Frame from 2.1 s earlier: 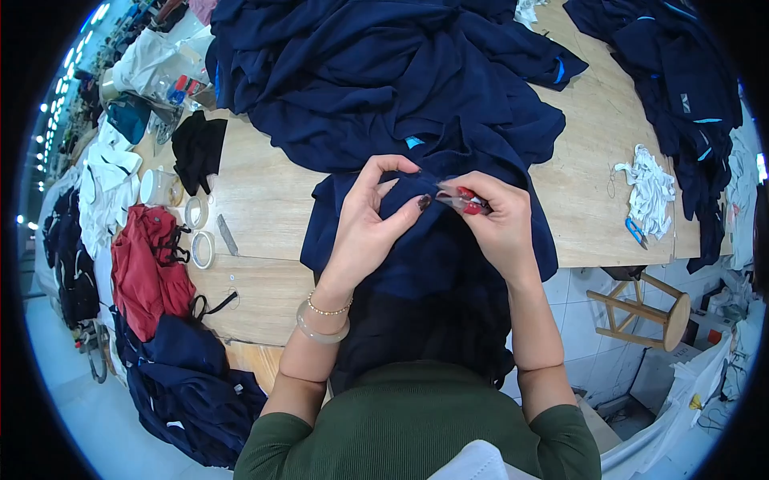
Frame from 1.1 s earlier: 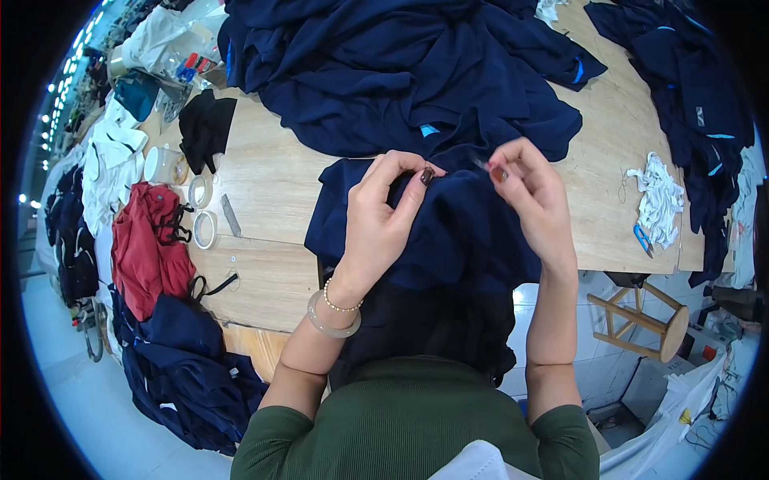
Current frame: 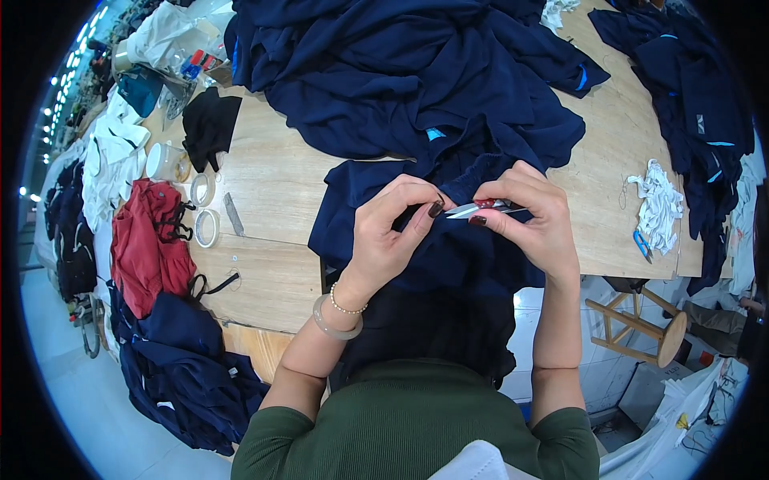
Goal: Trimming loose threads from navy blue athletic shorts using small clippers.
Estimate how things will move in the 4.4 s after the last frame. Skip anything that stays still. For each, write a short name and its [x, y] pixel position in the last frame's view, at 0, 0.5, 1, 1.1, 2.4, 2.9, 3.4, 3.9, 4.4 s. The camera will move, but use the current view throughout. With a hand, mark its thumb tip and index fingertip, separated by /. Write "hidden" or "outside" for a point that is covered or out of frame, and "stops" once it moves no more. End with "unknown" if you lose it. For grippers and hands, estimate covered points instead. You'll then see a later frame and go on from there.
red-handled thread clippers: [483, 208] [477, 210] [483, 226] [515, 195] [550, 187] [500, 197] [514, 189] [499, 198] [497, 202]
navy blue athletic shorts: [441, 232] [442, 232] [445, 231] [447, 232] [458, 237] [454, 232] stops
left hand: [436, 206]/[439, 201] [425, 203]/[432, 197] [427, 203]/[428, 192] [439, 210]/[432, 195] [453, 219]/[454, 177] [458, 214]/[443, 167] [442, 220]/[430, 162] [445, 227]/[439, 165] [447, 229]/[442, 167]
right hand: [472, 220]/[483, 200] [466, 219]/[474, 201] [454, 221]/[457, 208] [485, 188]/[481, 191] [522, 174]/[513, 177] [480, 186]/[480, 186] [511, 196]/[518, 179] [493, 212]/[506, 187] [491, 215]/[504, 190]

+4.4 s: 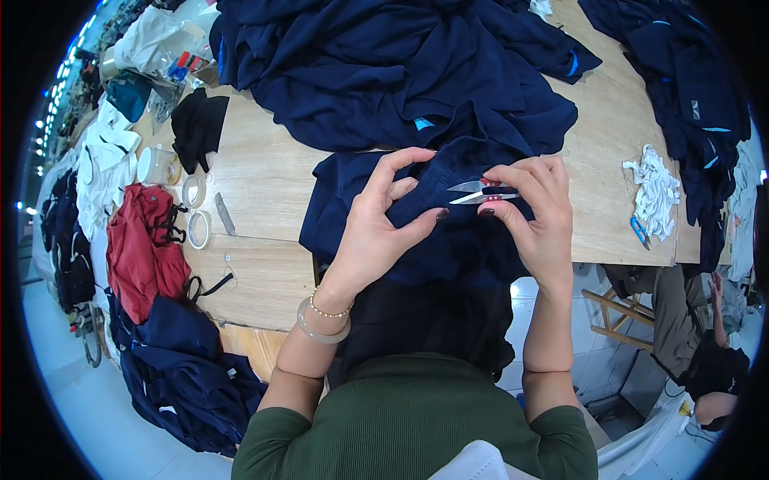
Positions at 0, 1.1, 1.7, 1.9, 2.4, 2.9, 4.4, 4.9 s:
red-handled thread clippers: [488, 191] [484, 192] [477, 198] [472, 199] [466, 182] [499, 179] [532, 173] [525, 186]
left hand: [437, 220]/[429, 157] [441, 221]/[440, 158] [431, 223]/[443, 161] [430, 225]/[443, 163] [421, 205]/[410, 188] [423, 203]/[418, 178] [430, 204]/[421, 176] [427, 190]/[420, 163]
right hand: [482, 204]/[494, 178] [482, 204]/[488, 177] [478, 211]/[480, 182] [473, 210]/[475, 183] [458, 192]/[465, 170] [492, 184]/[498, 169] [506, 155]/[509, 150] [486, 169]/[492, 167]

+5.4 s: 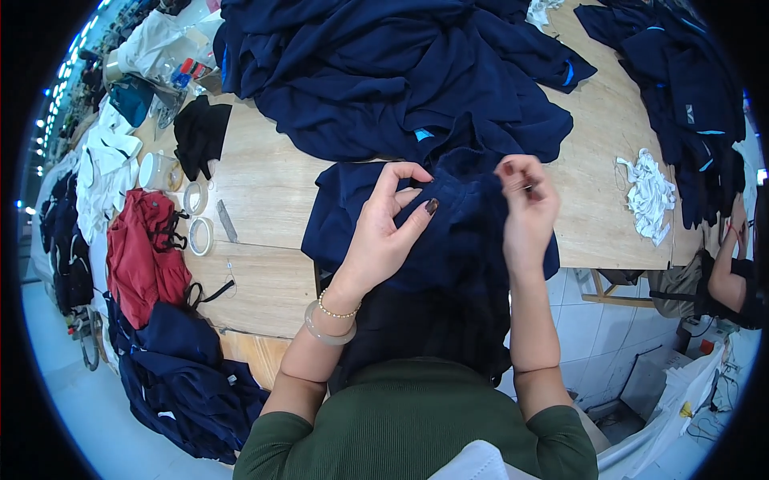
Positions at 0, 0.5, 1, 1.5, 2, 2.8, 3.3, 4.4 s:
red-handled thread clippers: [526, 186] [470, 233] [528, 157] [482, 203] [487, 191] [483, 244] [504, 190] [532, 174]
left hand: [431, 206]/[425, 182] [435, 207]/[426, 177] [436, 213]/[434, 180] [428, 203]/[427, 174] [432, 205]/[432, 175] [452, 222]/[443, 162] [445, 214]/[441, 156] [442, 215]/[436, 168]
right hand: [503, 164]/[498, 167] [456, 197]/[464, 194] [518, 161]/[510, 166] [481, 217]/[482, 192] [482, 206]/[486, 183] [463, 205]/[464, 195] [492, 204]/[510, 178] [542, 178]/[519, 159]

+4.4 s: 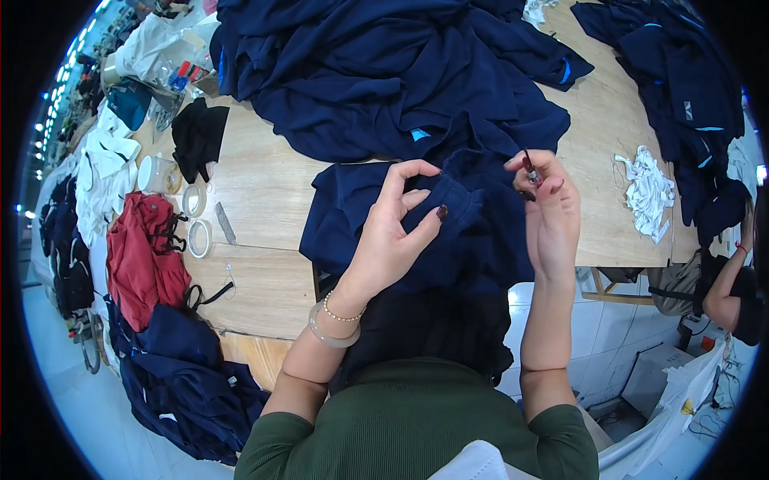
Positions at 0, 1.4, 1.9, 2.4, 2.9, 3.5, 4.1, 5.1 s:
red-handled thread clippers: [531, 173] [557, 169] [540, 199] [480, 234] [475, 229] [475, 227] [466, 218] [460, 190]
left hand: [441, 214]/[435, 167] [434, 225]/[427, 168] [445, 222]/[438, 169] [450, 215]/[437, 154] [444, 215]/[447, 159] [440, 216]/[444, 162] [441, 226]/[439, 186] [405, 189]/[410, 189]
right hand: [541, 177]/[517, 158] [526, 153]/[523, 163] [509, 172]/[508, 179] [489, 238]/[469, 255] [483, 234]/[464, 253] [485, 231]/[464, 246] [468, 212]/[468, 201] [466, 192]/[469, 185]

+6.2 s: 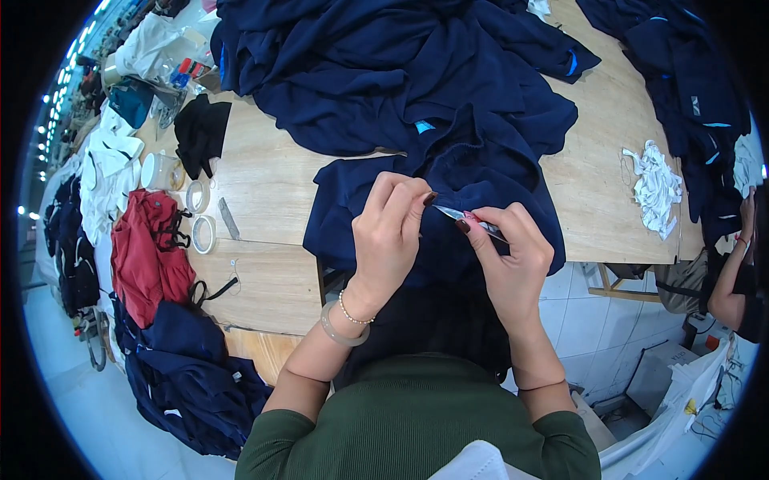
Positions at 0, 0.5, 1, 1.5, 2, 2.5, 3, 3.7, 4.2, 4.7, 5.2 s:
red-handled thread clippers: [469, 221] [462, 219] [514, 153] [479, 160] [641, 70] hidden [516, 232] [507, 157] [506, 157] stops
navy blue athletic shorts: [437, 228] [436, 228] [442, 223] [438, 228] [453, 178] [445, 113] [431, 208] [438, 209] [433, 204] [437, 204] [438, 208]
left hand: [418, 189]/[423, 188] [422, 191]/[423, 188] [416, 205]/[388, 181] [420, 215]/[411, 136] [328, 137]/[318, 138] [217, 43]/[218, 34] [324, 223]/[348, 191] [450, 192]/[436, 184] [351, 187]/[353, 191] [380, 187]/[378, 187] [437, 196]/[432, 195]
right hand: [465, 223]/[478, 215] [458, 220]/[472, 214] [516, 154]/[511, 150] [480, 167]/[461, 156] [606, 72]/[613, 89] [656, 16]/[652, 13] [527, 227]/[511, 204] [485, 155]/[475, 151] stops

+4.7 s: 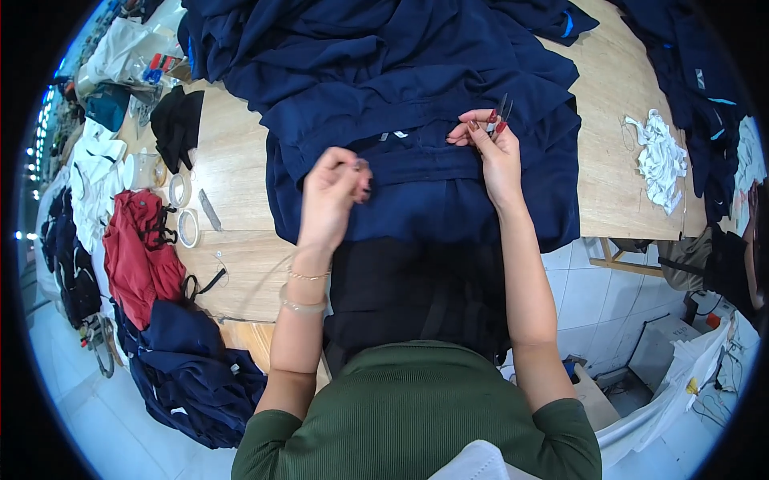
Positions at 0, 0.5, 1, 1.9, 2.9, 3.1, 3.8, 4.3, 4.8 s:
left hand: [358, 164]/[356, 163] [422, 169]/[416, 168] [423, 171]/[415, 166] [355, 160]/[353, 155] [395, 181]/[391, 179] [334, 181]/[331, 184] [366, 178]/[364, 178] [431, 177]/[425, 167] [382, 166]/[379, 158]

